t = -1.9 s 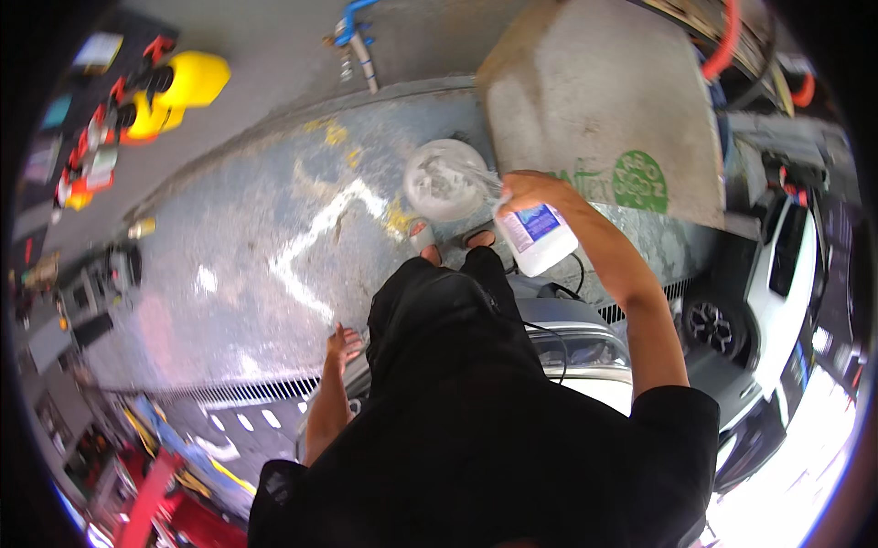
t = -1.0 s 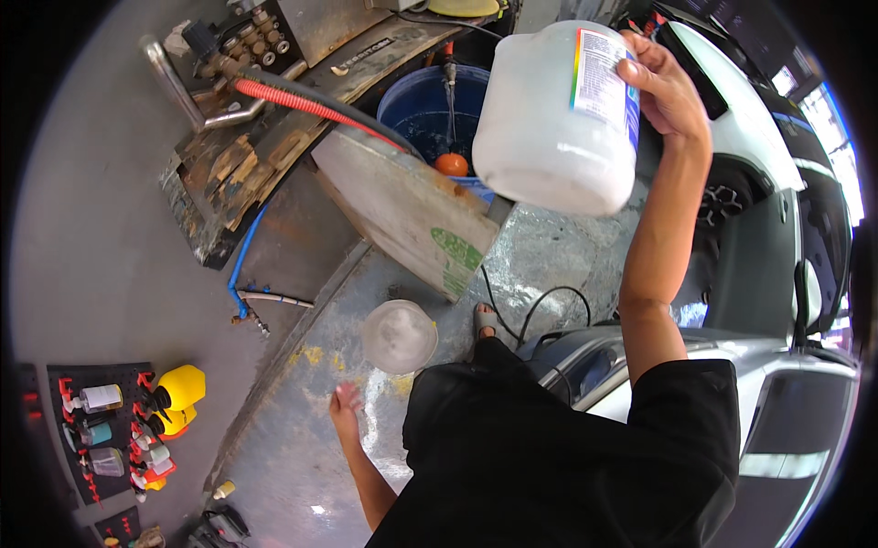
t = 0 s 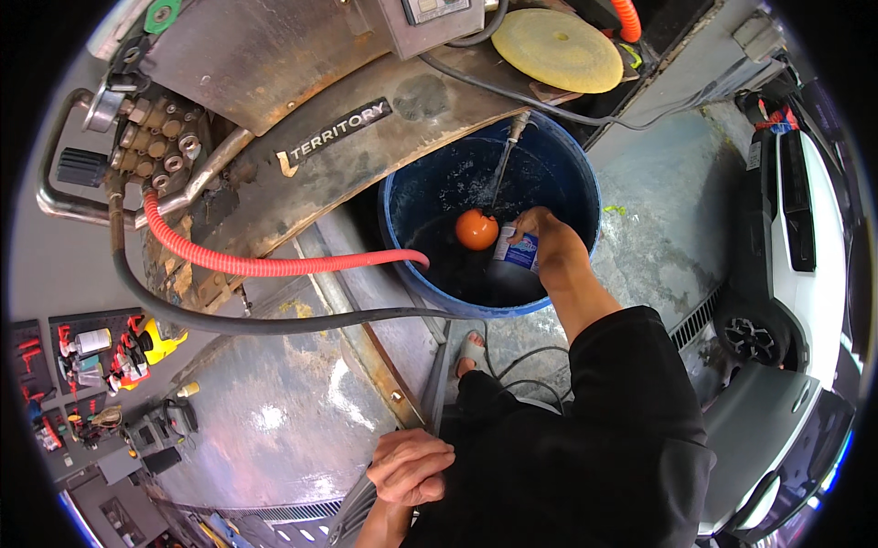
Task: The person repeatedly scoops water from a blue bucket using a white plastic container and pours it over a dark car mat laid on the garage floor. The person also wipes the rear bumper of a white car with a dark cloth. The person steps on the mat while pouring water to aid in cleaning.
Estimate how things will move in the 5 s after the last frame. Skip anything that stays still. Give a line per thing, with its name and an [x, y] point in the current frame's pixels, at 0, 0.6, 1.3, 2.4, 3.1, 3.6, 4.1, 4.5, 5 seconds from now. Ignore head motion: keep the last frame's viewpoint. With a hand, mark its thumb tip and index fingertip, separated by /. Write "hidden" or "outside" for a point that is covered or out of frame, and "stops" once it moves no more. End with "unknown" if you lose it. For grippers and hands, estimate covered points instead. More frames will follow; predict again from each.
white cut-open plastic jug with label: [516, 249] [530, 223] [552, 211] [293, 425] [407, 385] [408, 403] [333, 425] [326, 500] [529, 215]
left hand: [441, 491]/[447, 456] [445, 484]/[450, 452] [468, 446]/[463, 441] [287, 390]/[334, 362] [303, 469]/[321, 470] [298, 446]/[316, 446] [301, 434]/[319, 435] [284, 379]/[301, 368] [463, 468]/[470, 449]
right hand: [508, 247]/[510, 233] [515, 227]/[518, 224] [549, 237]/[554, 221] [349, 489]/[325, 481] [422, 389]/[419, 387] [393, 405]/[394, 390] [287, 396]/[311, 378] outside/[363, 534] [525, 221]/[543, 192]

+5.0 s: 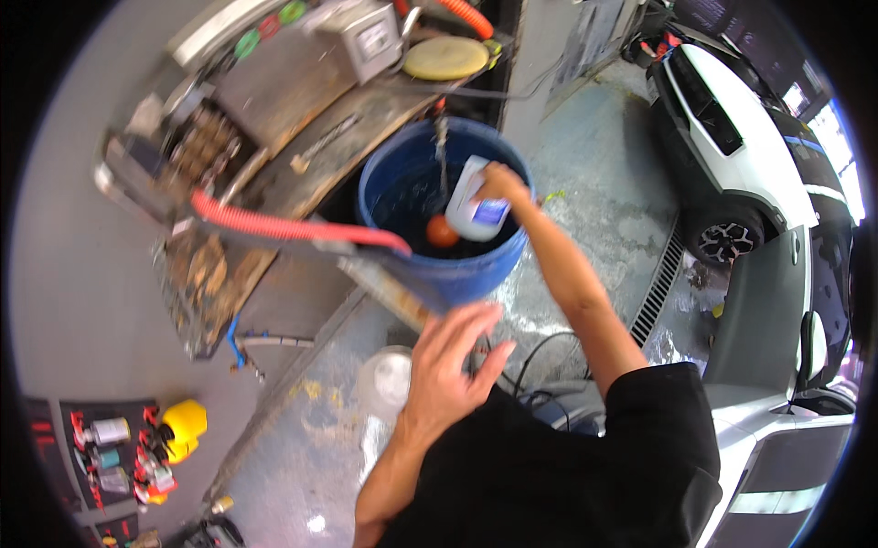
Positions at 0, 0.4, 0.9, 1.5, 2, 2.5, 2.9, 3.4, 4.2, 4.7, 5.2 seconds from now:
white cut-open plastic jug with label: [476, 201] [472, 260] [475, 259] [483, 193] [482, 177] [455, 197] [316, 341] [392, 387] [454, 404] [436, 405] [356, 436]
left hand: [502, 346]/[497, 315] [492, 356]/[476, 351] [487, 375]/[454, 357] [492, 347]/[471, 324] [493, 316]/[482, 307] [444, 330]/[429, 273] [278, 396]/[332, 341] [344, 402]/[367, 388] [361, 458]/[376, 459] [366, 454]/[380, 456] [368, 459]/[380, 461]
right hand: [475, 205]/[480, 180] [475, 244]/[476, 247] [469, 237]/[465, 239] [475, 203]/[473, 202] [493, 196]/[485, 189] [510, 231]/[492, 196] [396, 411]/[384, 412] [418, 430]/[412, 426] [448, 413]/[439, 409] [393, 421]/[393, 400] [311, 423]/[334, 409]

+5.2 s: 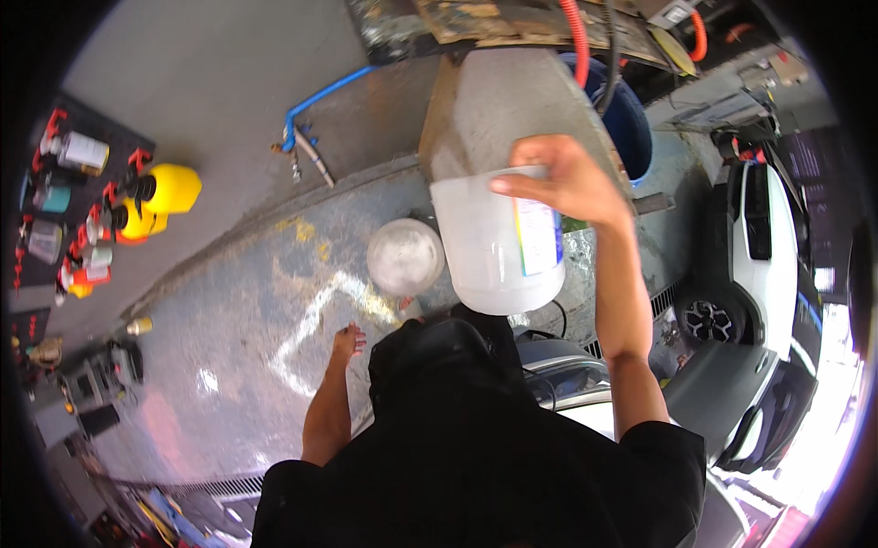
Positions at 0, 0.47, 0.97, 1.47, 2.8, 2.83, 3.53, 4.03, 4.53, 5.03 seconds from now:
white cut-open plastic jug with label: [499, 240] [740, 163] [617, 141] [599, 154] stops
dark gray towel: [715, 112] [715, 112] [715, 112] [715, 112] [699, 106] [698, 106] [726, 160] [731, 219] [704, 424] [523, 504]
left hand: [354, 318]/[361, 328] [424, 242]/[424, 237] [670, 232]/[661, 188] [633, 192]/[629, 191] [648, 177]/[645, 175] [648, 180]/[645, 177] [709, 168]/[701, 150] [697, 223]/[694, 202] outside [507, 506]/[503, 527]
right hand: [496, 189]/[527, 191] [793, 172]/[785, 182] [643, 120]/[645, 128] [660, 179]/[659, 178] [687, 74]/[689, 72] [691, 77]/[692, 75] [730, 160]/[716, 142] [690, 213]/[657, 200] [659, 371]/[640, 359] [577, 354]/[554, 360]

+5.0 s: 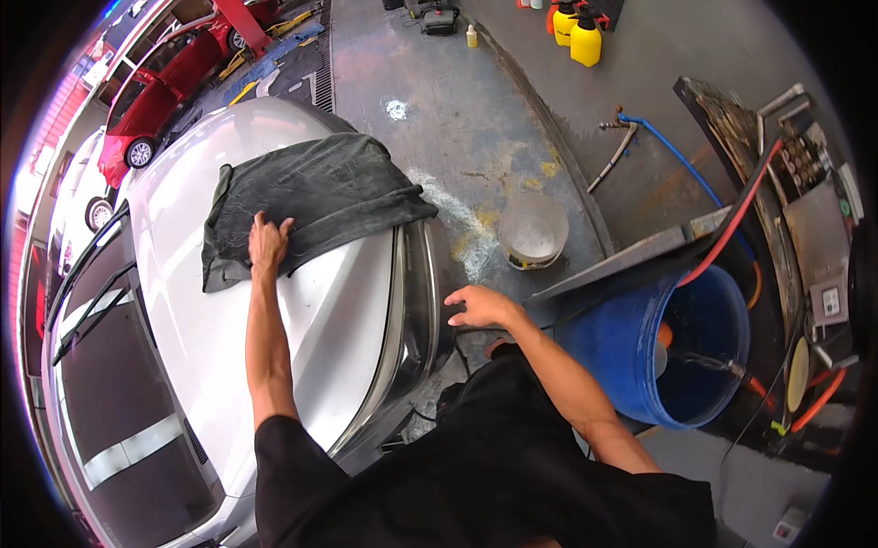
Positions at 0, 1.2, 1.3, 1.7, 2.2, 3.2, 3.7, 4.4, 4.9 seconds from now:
dark gray towel: [309, 203] [334, 152] [332, 146] [327, 129] [328, 109] [323, 107] [307, 110] [294, 107] [299, 101]
left hand: [294, 221]/[267, 219] [355, 137]/[341, 127] [351, 134]/[337, 124] [345, 129]/[332, 120] [351, 128]/[342, 121] [335, 129]/[326, 122] [339, 126]/[329, 120] [371, 138]/[352, 139] [352, 137]/[349, 147]
right hand: [451, 324]/[447, 302] [502, 198]/[503, 191] [475, 182]/[476, 176] [360, 171]/[347, 146] [358, 182]/[353, 182] [364, 171]/[368, 181] [317, 111]/[312, 110] [300, 117]/[300, 114] [315, 111]/[305, 110]

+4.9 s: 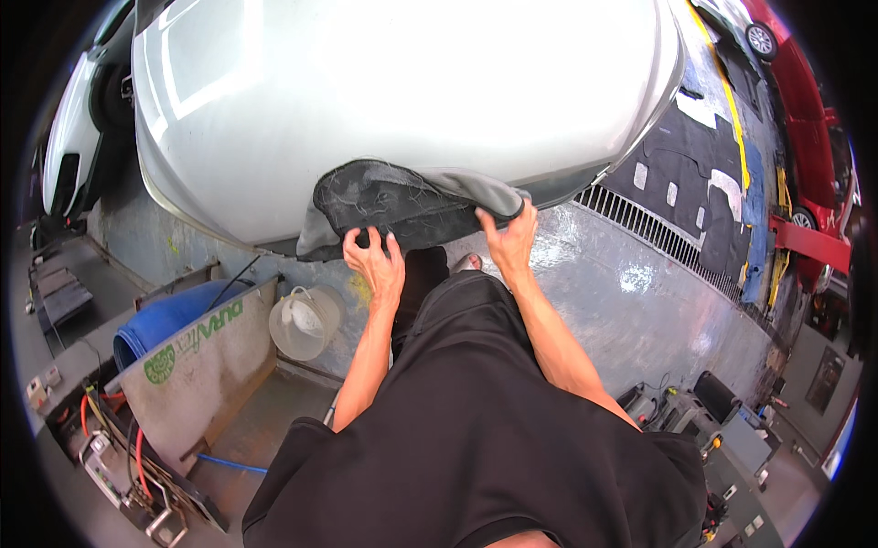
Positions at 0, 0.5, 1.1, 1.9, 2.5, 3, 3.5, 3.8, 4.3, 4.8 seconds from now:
dark gray towel: [405, 205] [407, 216] [414, 218] [420, 222] [427, 223] stops
left hand: [390, 237]/[372, 227] [375, 235]/[365, 222] [374, 220]/[370, 222] [395, 224]/[377, 219] [377, 222]/[365, 226] [379, 216]/[365, 227] [377, 222]/[356, 231] [377, 219]/[369, 223] [377, 216]/[377, 217] [380, 212]/[378, 216]
right hand: [486, 212]/[506, 199] [486, 223]/[498, 195] [503, 199]/[513, 191] [485, 229]/[506, 191] [494, 198]/[504, 196] [495, 196]/[507, 193] [502, 190]/[514, 189] [502, 191]/[518, 183] [502, 186]/[514, 180] [503, 184]/[510, 181]

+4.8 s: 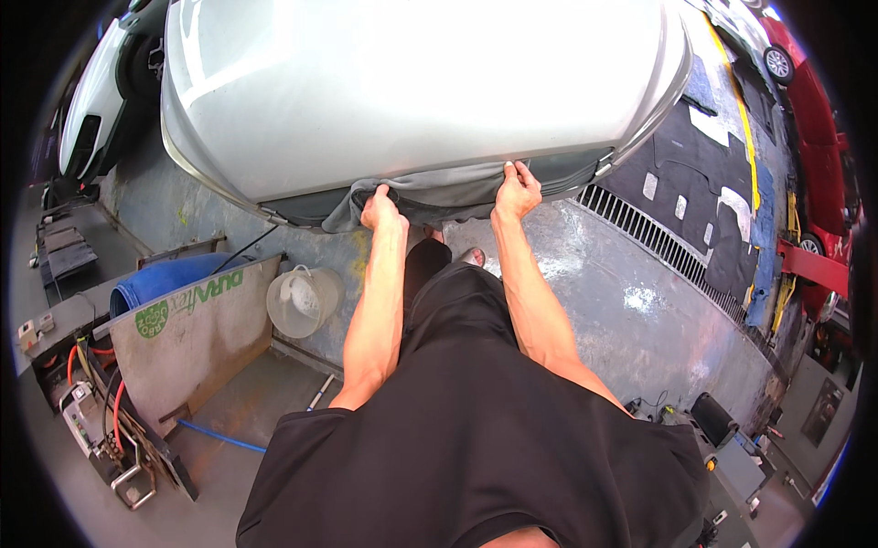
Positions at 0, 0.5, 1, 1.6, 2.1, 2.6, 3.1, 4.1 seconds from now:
white cut-open plastic jug with label: hidden hidden hidden hidden hidden hidden [151, 312] [189, 278]
dark gray towel: [432, 195] [438, 197] [434, 197] [416, 207] [374, 239] hidden hidden hidden
left hand: [385, 184]/[382, 189] [390, 183]/[384, 184] [394, 191]/[386, 179] [392, 209]/[395, 200] [236, 347]/[235, 340] [129, 361]/[122, 366] [94, 305]/[96, 310] [94, 306]/[98, 310]
right hand: [507, 165]/[515, 164] [502, 167]/[513, 160] [488, 179]/[504, 163] [516, 188]/[512, 177] [313, 244]/[307, 239] [140, 255]/[135, 251] [140, 304]/[142, 313] [190, 287]/[193, 293]

